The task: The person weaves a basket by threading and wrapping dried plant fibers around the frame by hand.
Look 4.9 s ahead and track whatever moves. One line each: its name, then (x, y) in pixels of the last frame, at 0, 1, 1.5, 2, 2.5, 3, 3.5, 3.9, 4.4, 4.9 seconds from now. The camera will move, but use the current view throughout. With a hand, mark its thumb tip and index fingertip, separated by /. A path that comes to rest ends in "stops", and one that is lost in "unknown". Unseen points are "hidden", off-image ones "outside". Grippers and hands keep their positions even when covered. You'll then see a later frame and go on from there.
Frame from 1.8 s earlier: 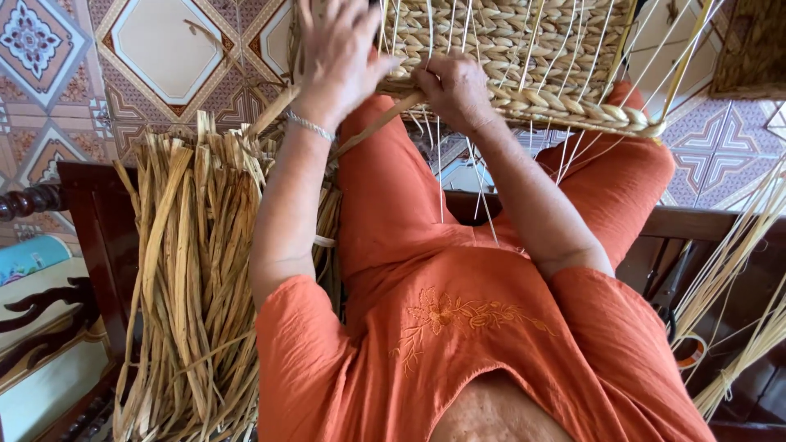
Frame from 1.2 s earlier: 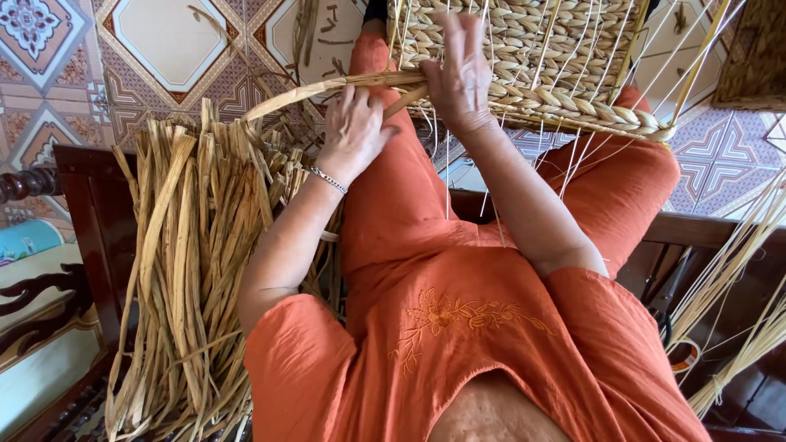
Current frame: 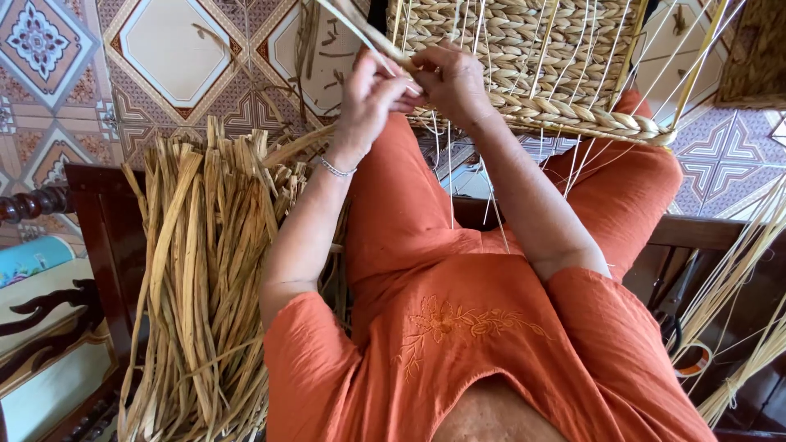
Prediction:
partly woven basket on a wire frame: (522, 64) (524, 65) (523, 59) (524, 55) (508, 56) (522, 55) (519, 55) (518, 50) (516, 51) (522, 72)
dried fiber weaving strand: (365, 29) (388, 105) (394, 27) (384, 50) (348, 45) (449, 19) (457, 22) (474, 17) (414, 26) (492, 48)
dried fiber weaving strand: (301, 144) (345, 73) (302, 72) (328, 82) (352, 91) (336, 84) (327, 74) (407, 84) (417, 66) (541, 133)
left hand: (391, 65)/(391, 64) (377, 103)/(356, 95) (371, 43)/(372, 23) (396, 42)/(389, 34) (295, 8)/(315, 4) (397, 91)/(377, 83) (372, 74)/(375, 76) (388, 64)/(386, 57) (407, 67)/(413, 67) (410, 100)/(404, 107)
right hand: (417, 73)/(416, 64) (412, 67)/(425, 34) (409, 66)/(411, 56) (384, 78)/(406, 87) (401, 74)/(395, 47) (415, 47)/(408, 49) (415, 49)/(411, 57) (423, 63)/(419, 35) (423, 35)/(421, 37) (474, 123)/(473, 120)

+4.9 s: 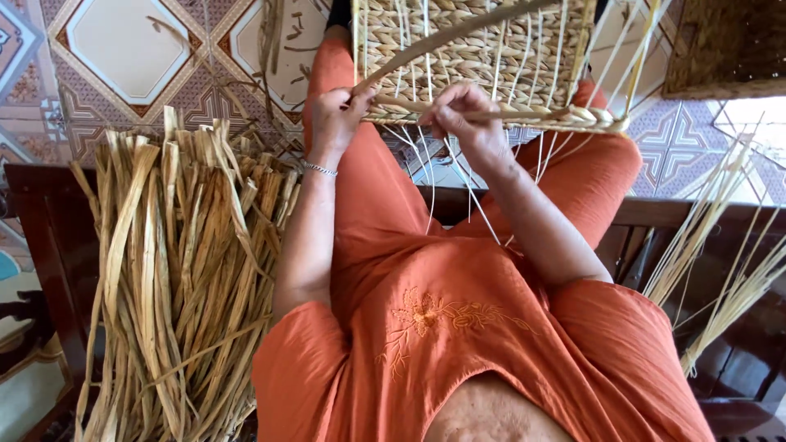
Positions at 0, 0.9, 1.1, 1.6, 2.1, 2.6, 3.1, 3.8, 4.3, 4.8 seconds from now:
dried fiber weaving strand: (448, 36) (408, 44) (364, 44) (320, 44) (501, 106) (396, 109) (423, 111) (479, 134) (470, 145) (433, 95)
dried fiber weaving strand: (504, 115) (400, 195) (410, 183) (416, 177) (416, 178) (412, 172) (415, 89) (453, 100) (425, 112) (428, 115)
left hand: (371, 91)/(365, 99) (370, 89)/(371, 81) (369, 93)/(370, 79) (364, 89)/(367, 80) (390, 93)/(384, 78) (379, 80)/(367, 55) (390, 101)/(399, 96) (395, 94)/(392, 91) (382, 73)/(377, 47) (403, 99)/(411, 93)
right hand: (438, 110)/(437, 107) (428, 205)/(416, 210) (412, 133)/(400, 123) (374, 85)/(371, 80) (398, 87)/(415, 86) (412, 113)/(416, 106) (439, 79)/(443, 83) (442, 99)/(444, 95) (441, 110)/(443, 110) (465, 90)/(473, 94)

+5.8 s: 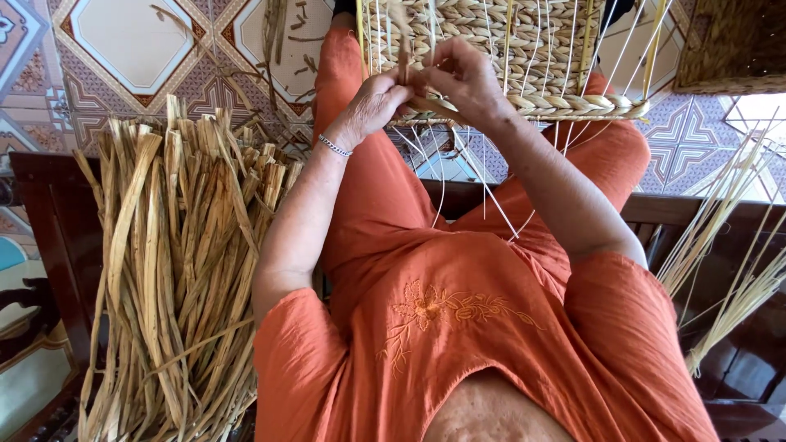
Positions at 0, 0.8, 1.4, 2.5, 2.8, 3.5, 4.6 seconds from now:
partly woven basket on a wire frame: (489, 52) (481, 54) (478, 55) (479, 70) (481, 63) (483, 60) (479, 56)
dried fiber weaving strand: (403, 43) (515, 49) (457, 105) (461, 114) (449, 115) (468, 106) (438, 42)
dried fiber weaving strand: (440, 109) (442, 109) (457, 115) (503, 89) (445, 101) (465, 114) (471, 102)
left hand: (408, 87)/(416, 84) (422, 85)/(418, 78) (421, 81)/(427, 80) (440, 93)/(433, 86) (434, 97)/(429, 88) (449, 87)/(456, 85) (449, 83)/(443, 70)
right hand: (427, 76)/(431, 70) (448, 79)/(469, 84) (472, 129)/(478, 103) (588, 114)/(578, 101) (457, 98)/(479, 96) (483, 101)/(500, 104) (481, 72)/(470, 67)

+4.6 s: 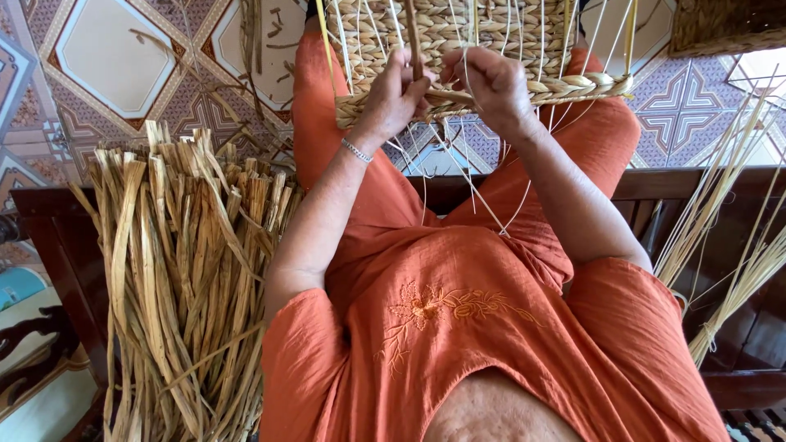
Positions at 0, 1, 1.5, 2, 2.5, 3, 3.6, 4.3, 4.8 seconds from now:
partly woven basket on a wire frame: (457, 47) (450, 58) (437, 51) (428, 47) (414, 73) (451, 68) stops
dried fiber weaving strand: (414, 37) (452, 96) (455, 95) (449, 90) hidden hidden hidden hidden hidden
dried fiber weaving strand: (452, 96) (453, 107) (461, 107) (457, 102) (463, 107) (470, 112) hidden hidden hidden
long dried fiber strand: hidden hidden hidden (183, 155) (396, 143) (477, 127) (582, 106) (615, 157) (595, 152)
left hand: (429, 77)/(422, 65) (433, 68)/(425, 43) (310, 132)/(296, 127) (193, 187)/(192, 189) (389, 129)/(391, 114) (419, 87)/(414, 79) (413, 100)/(418, 93) (429, 92)/(438, 90) (418, 82)/(419, 68)
right hand: (459, 64)/(447, 59) (472, 93)/(496, 101) (491, 97)/(507, 102) (487, 86)/(498, 88) (488, 61)/(462, 70) (559, 65)/(557, 58) (434, 83)/(455, 78) (470, 100)/(486, 97) (442, 74)/(450, 25)

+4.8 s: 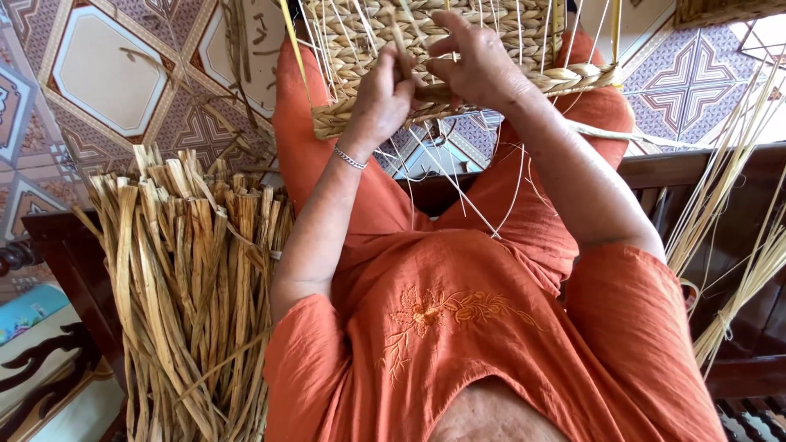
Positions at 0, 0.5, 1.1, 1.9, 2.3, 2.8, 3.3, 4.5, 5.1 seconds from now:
long dried fiber strand: (599, 131) (610, 131) (623, 173) (451, 19) (438, 19) (454, 2) (474, 34) (605, 59) (566, 117)
left hand: (409, 74)/(408, 60) (436, 83)/(439, 70) (437, 64)/(419, 36) (436, 58)/(430, 41) (430, 55)/(423, 45) (450, 56)/(446, 67) (455, 51)/(439, 48) (457, 79)/(471, 63) (488, 84)/(466, 79)
right hand: (432, 65)/(436, 13) (457, 61)/(460, 56) (473, 86)/(497, 94) (476, 31)/(470, 24) (461, 32)/(460, 16) (464, 28)/(462, 27) (504, 60)/(495, 82) (483, 92)/(489, 87) (480, 73)/(497, 71)

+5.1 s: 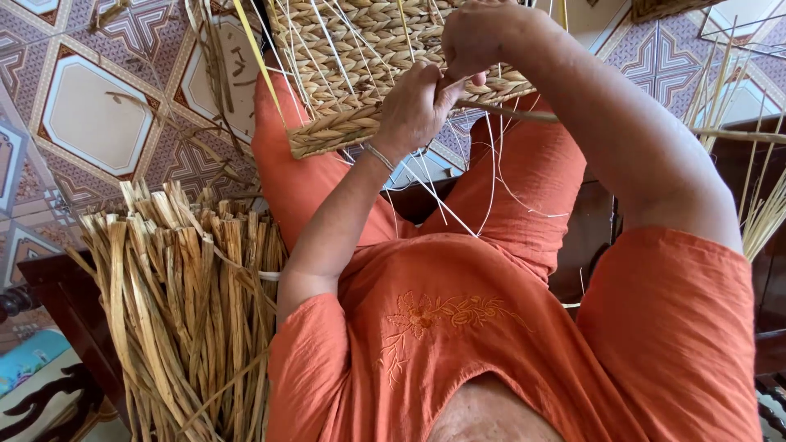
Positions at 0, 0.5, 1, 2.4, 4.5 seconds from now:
partly woven basket on a wire frame: (403, 59) (402, 63) (403, 66) (408, 65) (384, 86)
long dried fiber strand: (540, 115) (616, 104) (627, 108) (521, 127) (511, 151)
left hand: (460, 90)/(439, 88) (440, 87)/(433, 84) (432, 75)/(430, 67) (280, 79)/(278, 69) (402, 96)/(397, 85)
right hand: (452, 81)/(469, 78) (451, 88)/(484, 72) unknown

